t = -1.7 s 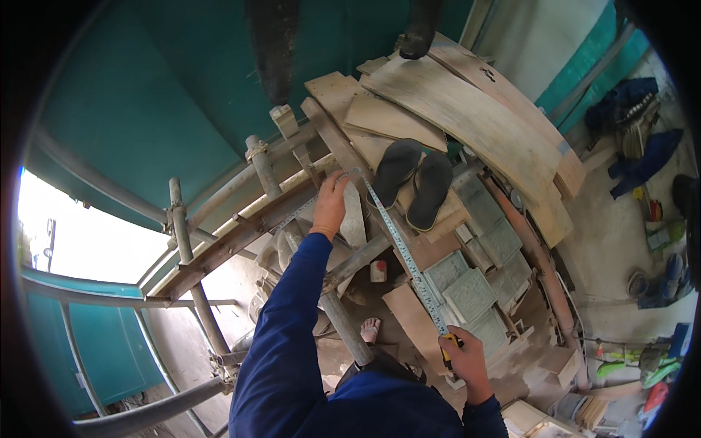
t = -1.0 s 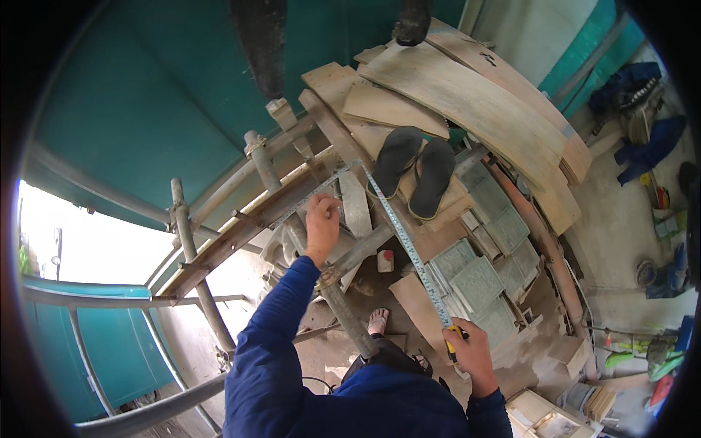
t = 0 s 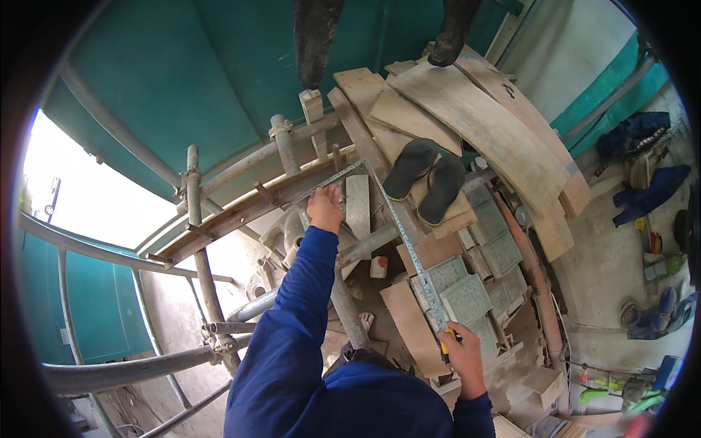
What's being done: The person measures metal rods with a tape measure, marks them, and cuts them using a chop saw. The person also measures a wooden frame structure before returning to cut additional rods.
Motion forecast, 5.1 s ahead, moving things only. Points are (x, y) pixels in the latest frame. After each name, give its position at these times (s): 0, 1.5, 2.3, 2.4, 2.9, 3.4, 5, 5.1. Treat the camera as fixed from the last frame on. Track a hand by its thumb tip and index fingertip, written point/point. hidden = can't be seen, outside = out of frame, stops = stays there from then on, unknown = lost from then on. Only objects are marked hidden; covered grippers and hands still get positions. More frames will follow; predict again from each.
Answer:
yellow and black tape measure: (447, 343) (433, 348) (432, 345) (432, 344) (432, 342) (433, 346) (437, 329) (437, 328)
right hand: (442, 335)/(449, 326) (427, 341)/(438, 330) (426, 338)/(434, 328) (427, 336)/(436, 325) (426, 337)/(436, 327) (427, 339)/(438, 329) (433, 323)/(442, 312) (434, 322)/(443, 311)

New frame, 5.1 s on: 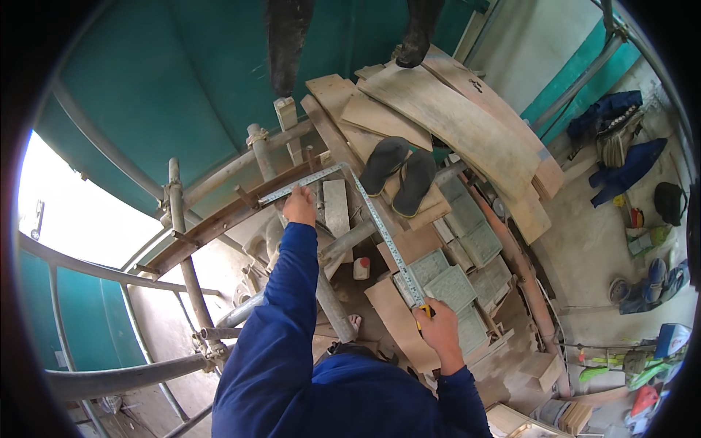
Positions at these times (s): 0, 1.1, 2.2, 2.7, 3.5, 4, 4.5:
yellow and black tape measure: (423, 316) (427, 308) (435, 293) (435, 295) (431, 294) (432, 297) (443, 280)
right hand: (418, 310)/(426, 299) (423, 303)/(430, 293) (432, 292)/(438, 281) (432, 291)/(437, 281) (427, 293)/(432, 283) (428, 293)/(434, 284) (437, 278)/(443, 269)

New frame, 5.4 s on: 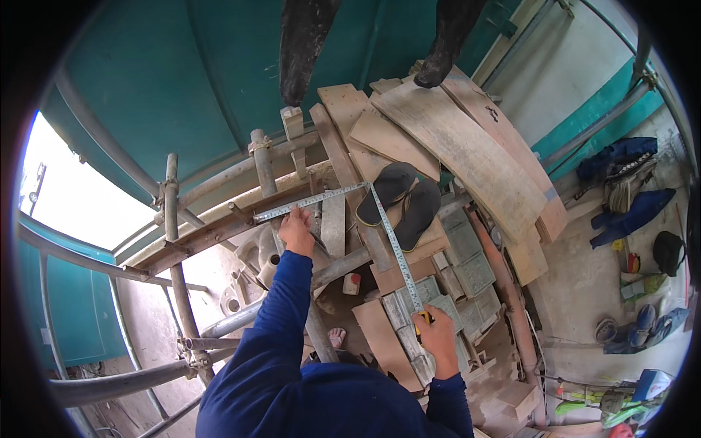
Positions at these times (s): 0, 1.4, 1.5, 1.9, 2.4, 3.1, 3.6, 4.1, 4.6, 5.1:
right hand: (417, 316)/(425, 307) (408, 324)/(417, 315) stops

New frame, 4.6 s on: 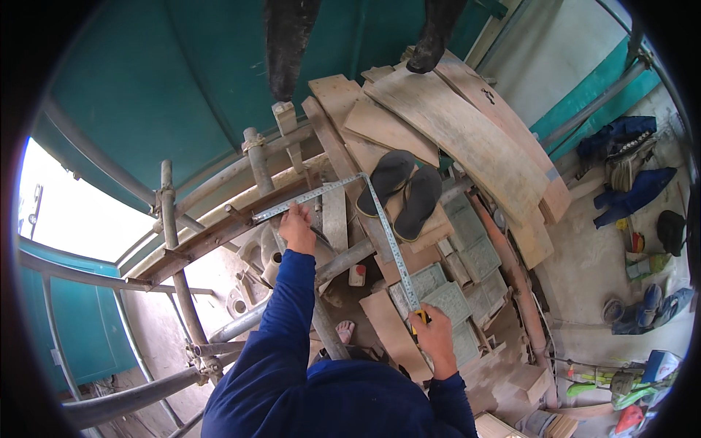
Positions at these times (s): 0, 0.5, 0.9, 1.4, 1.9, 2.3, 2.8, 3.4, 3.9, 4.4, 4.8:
yellow and black tape measure: (419, 320) (419, 319) (416, 320) (407, 379) (421, 424) outside outside outside outside outside outside
left hand: (292, 203)/(296, 205) (292, 203)/(295, 205) (288, 204)/(291, 205) (314, 233)/(313, 216) (430, 354)/(431, 356) outside outside outside outside outside outside
right hand: (413, 315)/(423, 305) (412, 315)/(421, 306) (410, 317)/(417, 308) (400, 387)/(405, 375) outside/(428, 433) outside outside outside outside outside outside

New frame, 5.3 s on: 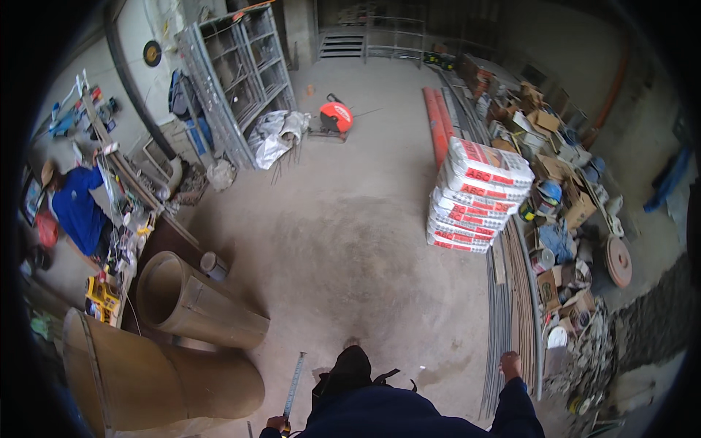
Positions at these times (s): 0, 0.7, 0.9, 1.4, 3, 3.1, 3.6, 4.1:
yellow and black tape measure: (285, 427) (312, 218) (322, 199) (345, 213) (354, 112) (347, 104) (344, 80) (340, 71)
left hand: (292, 421)/(289, 417) (319, 210)/(316, 214) (327, 192)/(325, 195) (346, 207)/(345, 212) (347, 112)/(348, 113) (341, 104)/(342, 106) (339, 79)/(340, 82) (336, 71)/(337, 73)
right hand: (505, 356)/(501, 357) (455, 237)/(454, 237) (454, 171)/(453, 172) (429, 122)/(429, 124) (364, 70)/(364, 71) (364, 69)/(364, 71) (326, 68)/(325, 69) (321, 71)/(321, 74)

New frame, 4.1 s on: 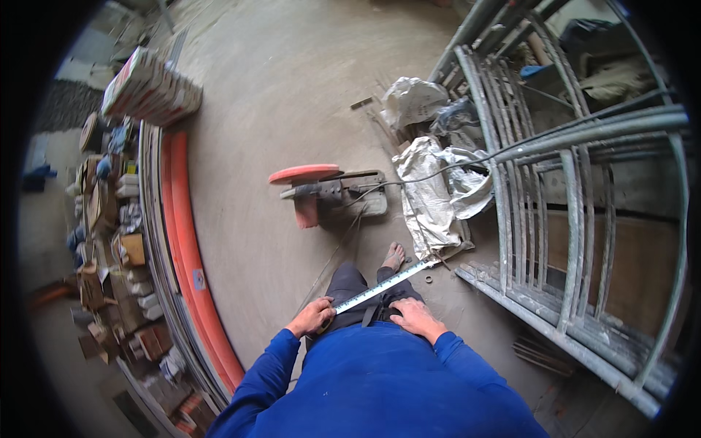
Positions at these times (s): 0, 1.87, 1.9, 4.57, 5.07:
yellow and black tape measure: (323, 320) (320, 275) (318, 275) (335, 256) (328, 247)
left hand: (334, 313)/(333, 313) (323, 268)/(323, 269) (322, 267)/(321, 269) (338, 245)/(338, 246) (331, 241)/(330, 242)
right hand: (393, 318)/(393, 308) (281, 185)/(274, 181) (281, 182)/(273, 176) unknown

